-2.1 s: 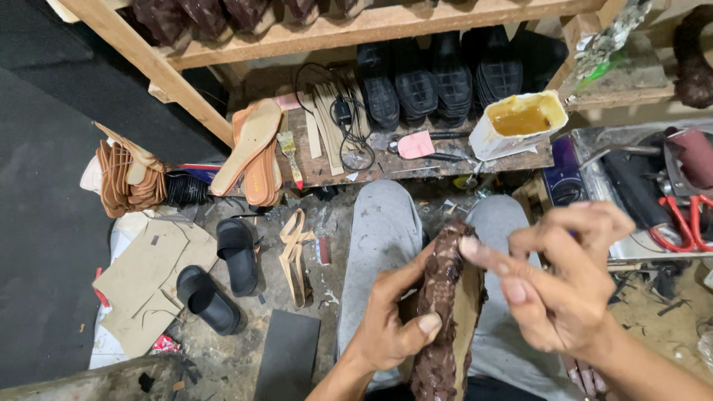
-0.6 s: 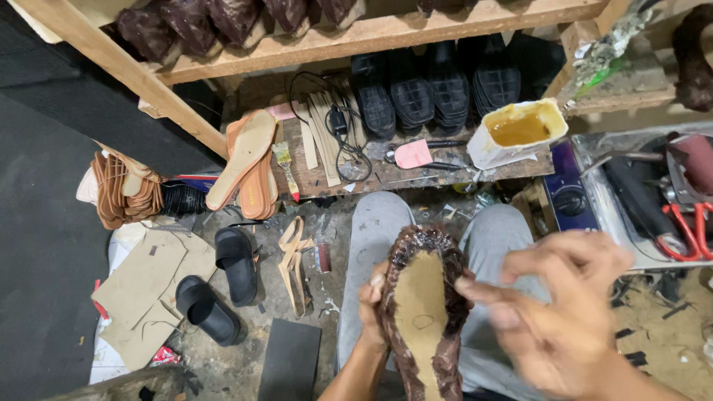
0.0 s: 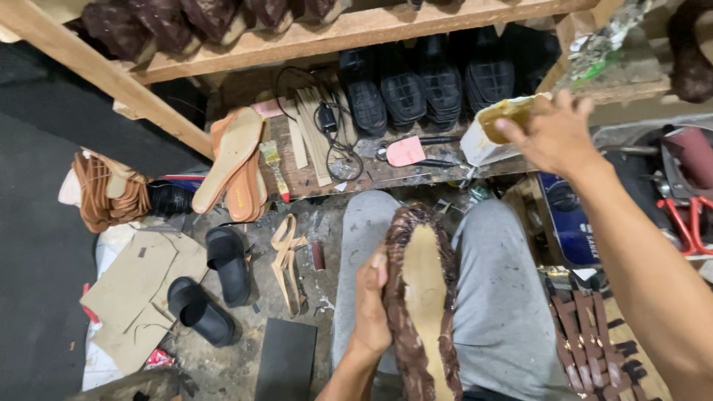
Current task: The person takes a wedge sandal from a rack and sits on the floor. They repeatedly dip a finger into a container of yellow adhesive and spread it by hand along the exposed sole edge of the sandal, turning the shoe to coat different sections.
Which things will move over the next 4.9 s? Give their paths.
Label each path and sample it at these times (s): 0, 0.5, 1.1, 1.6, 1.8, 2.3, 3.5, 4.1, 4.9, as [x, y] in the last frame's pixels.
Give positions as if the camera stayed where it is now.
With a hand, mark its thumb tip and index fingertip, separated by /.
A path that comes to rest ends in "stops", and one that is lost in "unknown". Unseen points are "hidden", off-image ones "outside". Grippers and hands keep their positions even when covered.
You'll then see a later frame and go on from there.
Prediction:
brown wedge sandal with tan underside: [422, 303] [444, 315] [445, 332] [446, 329] [446, 328] [445, 328] [449, 338] [447, 342] [442, 336]
left hand: [365, 262]/[400, 238] [404, 281]/[425, 225] [408, 292]/[433, 229] [416, 274]/[442, 234] [419, 273]/[443, 235] [419, 267]/[443, 234] [421, 301]/[446, 234] [420, 310]/[445, 241] [393, 314]/[438, 241]
right hand: [506, 124]/[536, 124] [491, 312]/[458, 241] [498, 349]/[460, 275] [492, 367]/[455, 308] [495, 372]/[456, 319] [486, 374]/[454, 330] [507, 307]/[479, 266] [517, 284]/[490, 250] [499, 304]/[480, 268]

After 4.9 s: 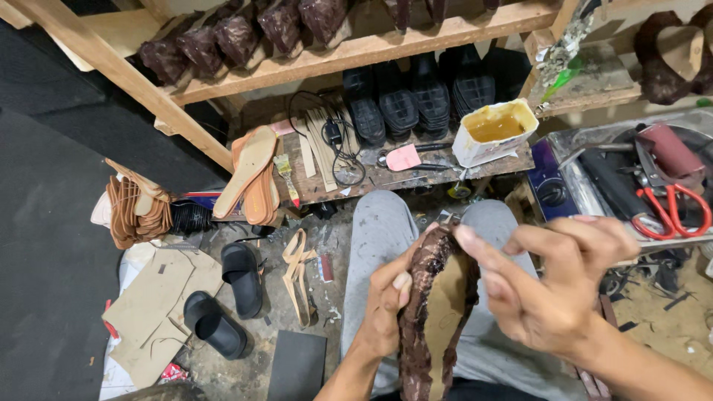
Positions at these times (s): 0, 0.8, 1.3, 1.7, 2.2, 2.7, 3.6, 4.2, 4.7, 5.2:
brown wedge sandal with tan underside: [437, 312] [417, 316] [407, 310] [408, 301] [425, 289] [418, 279] [440, 291] [441, 297] [443, 298] [433, 298]
left hand: [390, 287]/[432, 233] [364, 278]/[426, 243] [345, 267]/[436, 256] [348, 259]/[437, 256] [371, 257]/[416, 241] [381, 261]/[396, 239] [414, 286]/[417, 244] [416, 288]/[423, 250] [415, 284]/[427, 250] [401, 284]/[414, 258]
right hand: [481, 274]/[462, 243] [476, 311]/[458, 278] [457, 331]/[441, 298] [543, 291]/[508, 260] [531, 139]/[525, 128] [507, 135]/[519, 147] [501, 300]/[458, 238] [498, 305]/[456, 250] [496, 319]/[457, 263] [505, 332]/[474, 291]

